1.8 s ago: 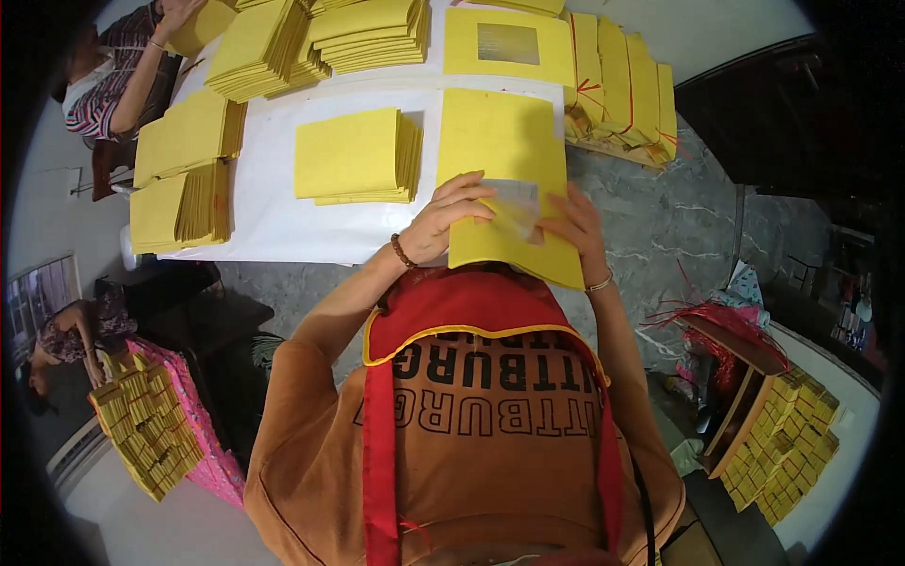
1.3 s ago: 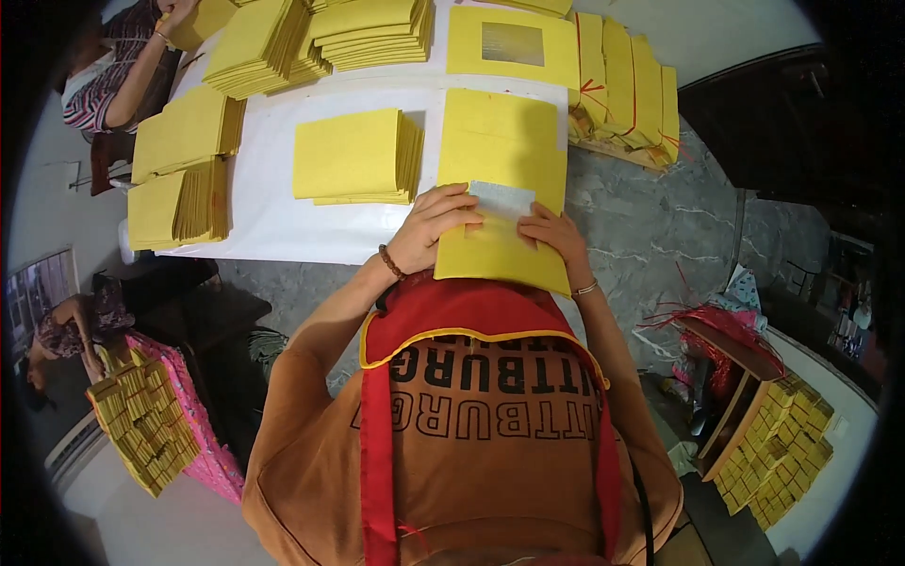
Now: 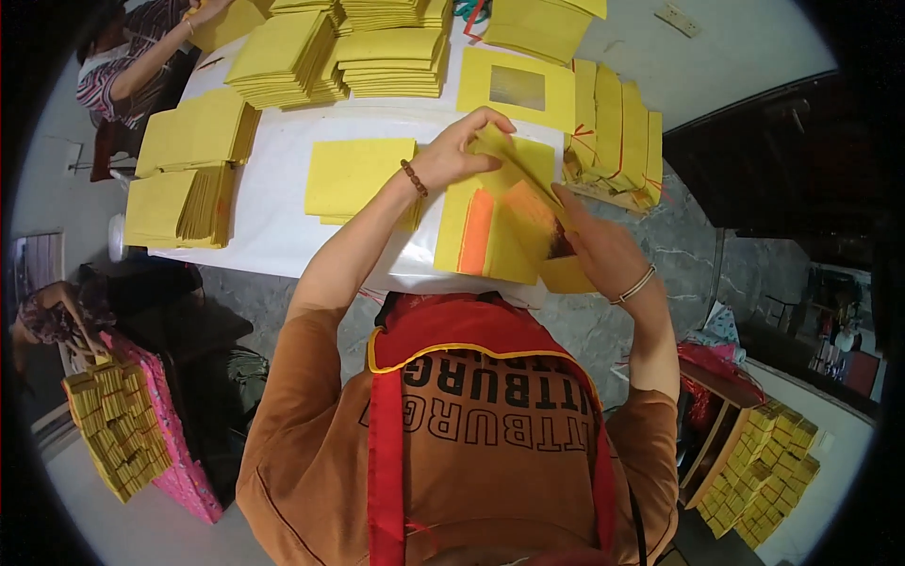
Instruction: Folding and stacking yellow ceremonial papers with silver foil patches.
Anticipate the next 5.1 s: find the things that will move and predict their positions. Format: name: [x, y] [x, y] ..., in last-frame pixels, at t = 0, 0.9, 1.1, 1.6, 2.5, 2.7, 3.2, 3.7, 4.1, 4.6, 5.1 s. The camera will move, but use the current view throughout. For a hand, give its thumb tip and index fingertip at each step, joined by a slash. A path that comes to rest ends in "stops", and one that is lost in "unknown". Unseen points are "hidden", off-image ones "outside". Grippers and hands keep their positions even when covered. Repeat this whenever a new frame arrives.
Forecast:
yellow paper with silver foil patch: [530, 201] [539, 194] [550, 203] [551, 218] [558, 169] [553, 177] [546, 172] [522, 209] [497, 240] [500, 227] [499, 213]
left hand: [500, 164]/[508, 132] [487, 178]/[489, 139] [513, 162]/[539, 103] [510, 187]/[512, 182] [517, 124]/[525, 34] [517, 163]/[535, 78] [490, 180]/[498, 164] [465, 183]/[465, 147] [462, 258]/[472, 248] [462, 249]/[464, 230] [463, 218]/[443, 189]
right hand: [574, 239]/[563, 186] [578, 239]/[582, 224] [574, 240]/[576, 225] [604, 250]/[595, 213] [608, 183]/[596, 167] [599, 190]/[587, 176] [556, 200]/[564, 181] [549, 220]/[545, 212] [542, 245]/[536, 235] [534, 268]/[532, 253] [532, 244]/[537, 228]

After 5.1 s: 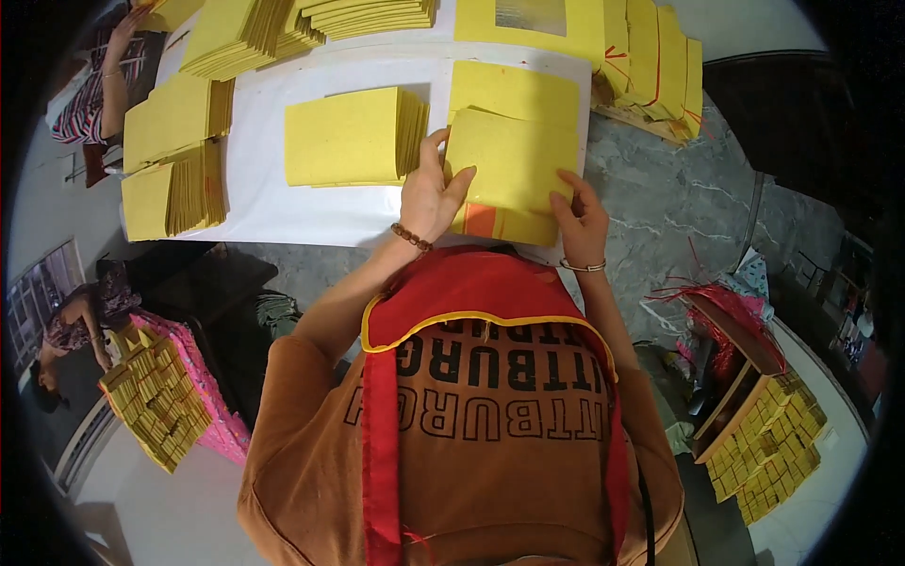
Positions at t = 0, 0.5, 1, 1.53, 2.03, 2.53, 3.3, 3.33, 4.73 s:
yellow paper with silver foil patch: [513, 161] [517, 160] [517, 153] [510, 151] [515, 175] [324, 132] [347, 138] [348, 138] [305, 118]
stack of folded yellow papers: [355, 137] [355, 137] [355, 137] [355, 137] [355, 137] [355, 137] [357, 142] [358, 142] [317, 122]
left hand: [469, 170]/[445, 136] [478, 180]/[478, 131] [524, 194]/[536, 151] [497, 212]/[531, 166] [518, 194]/[533, 161] [334, 152]/[334, 114] [320, 143]/[306, 124] [318, 142]/[307, 124] [433, 169]/[426, 126]
right hand: [553, 196]/[560, 177] [546, 193]/[558, 176] [544, 198]/[564, 174] [515, 219]/[529, 179] [585, 181]/[589, 155] [536, 170]/[526, 144] [387, 156]/[414, 114] [386, 157]/[412, 114] [591, 166]/[596, 145]

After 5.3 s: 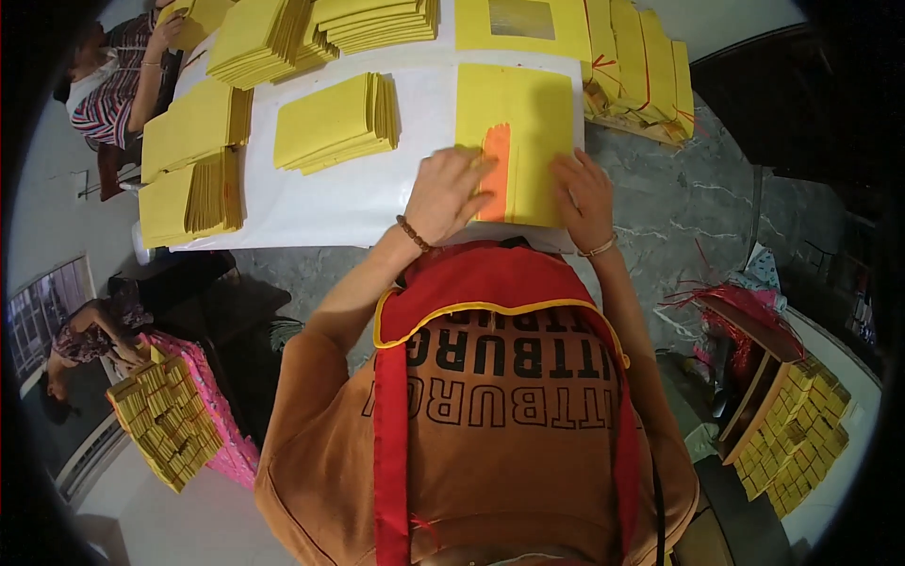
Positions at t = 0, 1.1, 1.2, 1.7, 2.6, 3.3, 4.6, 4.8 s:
yellow sheets with orange stripe: [515, 144] [514, 160] [513, 161] [508, 112] [519, 144] [522, 145] stops
left hand: [480, 190]/[482, 147] [477, 170]/[478, 174] [477, 168]/[478, 173] [453, 118]/[460, 128] [505, 150]/[512, 143] [514, 143]/[523, 146] [523, 144]/[525, 117] [539, 141]/[526, 124]
right hand: [562, 184]/[561, 160] [562, 179]/[558, 162] [559, 180]/[558, 161] [591, 159]/[589, 143] [535, 164]/[528, 140] [541, 151]/[523, 131] [545, 155]/[520, 143] [533, 155]/[527, 134]

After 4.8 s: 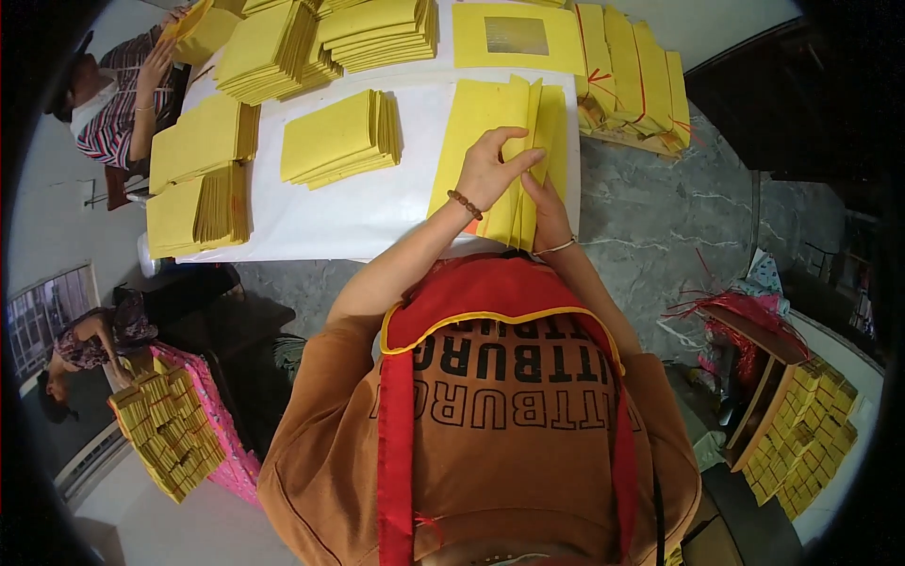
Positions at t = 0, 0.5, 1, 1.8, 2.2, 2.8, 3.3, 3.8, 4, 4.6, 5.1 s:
yellow sheets with orange stripe: [520, 164] [519, 163] [519, 162] [521, 162] [523, 162] [519, 165] [515, 165] [516, 164] [519, 166] [515, 161] outside
left hand: [535, 154]/[523, 138] [532, 156]/[524, 136] [529, 156]/[523, 140] [528, 148]/[527, 143] [521, 148]/[524, 135] [538, 160]/[530, 134] [518, 153]/[516, 155] [529, 156]/[525, 156] [530, 157]/[527, 158] [516, 171]/[546, 135] [474, 43]/outside
right hand: [530, 168]/[524, 148] [521, 176]/[522, 151] [530, 175]/[522, 154] [522, 179]/[521, 155] [548, 163]/[526, 144] [565, 168]/[524, 150] [523, 175]/[517, 162] [529, 172]/[521, 158] [531, 170]/[523, 158] [524, 174]/[516, 157] [585, 178]/[608, 139]

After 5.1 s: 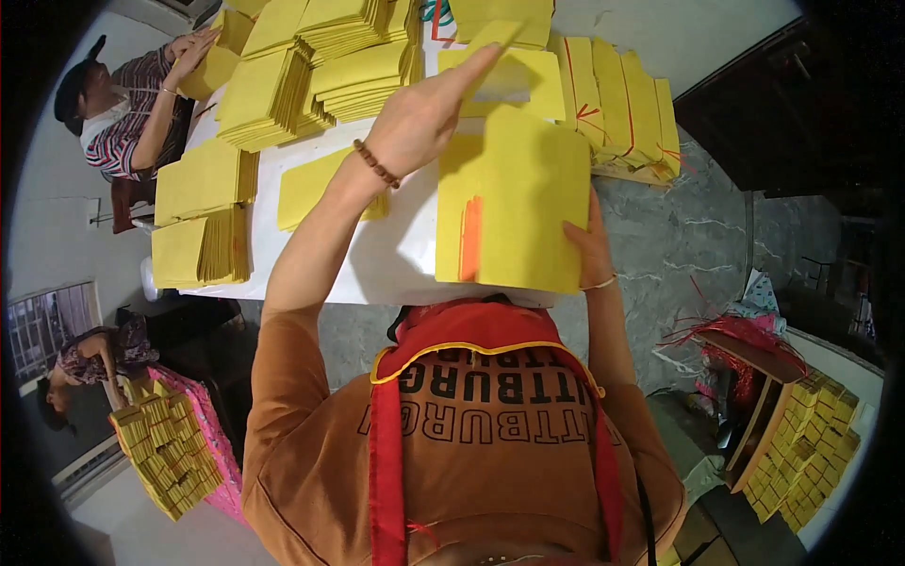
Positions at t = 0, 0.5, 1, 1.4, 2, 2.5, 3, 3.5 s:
yellow sheets with orange stripe: [488, 64] [616, 169] [623, 156] [652, 183] [555, 67] [491, 94] [509, 90] [509, 90]
bunch of plain yellow sheets: [526, 201] [583, 259] [595, 242] [638, 250] [564, 147] [546, 136] [620, 126] [520, 205]
yellow sheet with silver foil patch: [512, 85] [512, 85] [512, 85] [497, 85] outside [494, 27] [478, 26] [444, 191]
left hand: [451, 104]/[487, 50] [616, 218]/[651, 218] [618, 213]/[650, 182] [513, 118]/[540, 92] outside [437, 52]/[443, 20] [434, 41]/outside [481, 177]/[503, 131]
right hand: [564, 226]/[589, 184] [615, 239]/[615, 219] [648, 214]/[634, 197] [693, 230]/[680, 216] [597, 107]/[580, 99] [545, 83]/[541, 98] [632, 145]/[681, 112] [523, 223]/[539, 186]

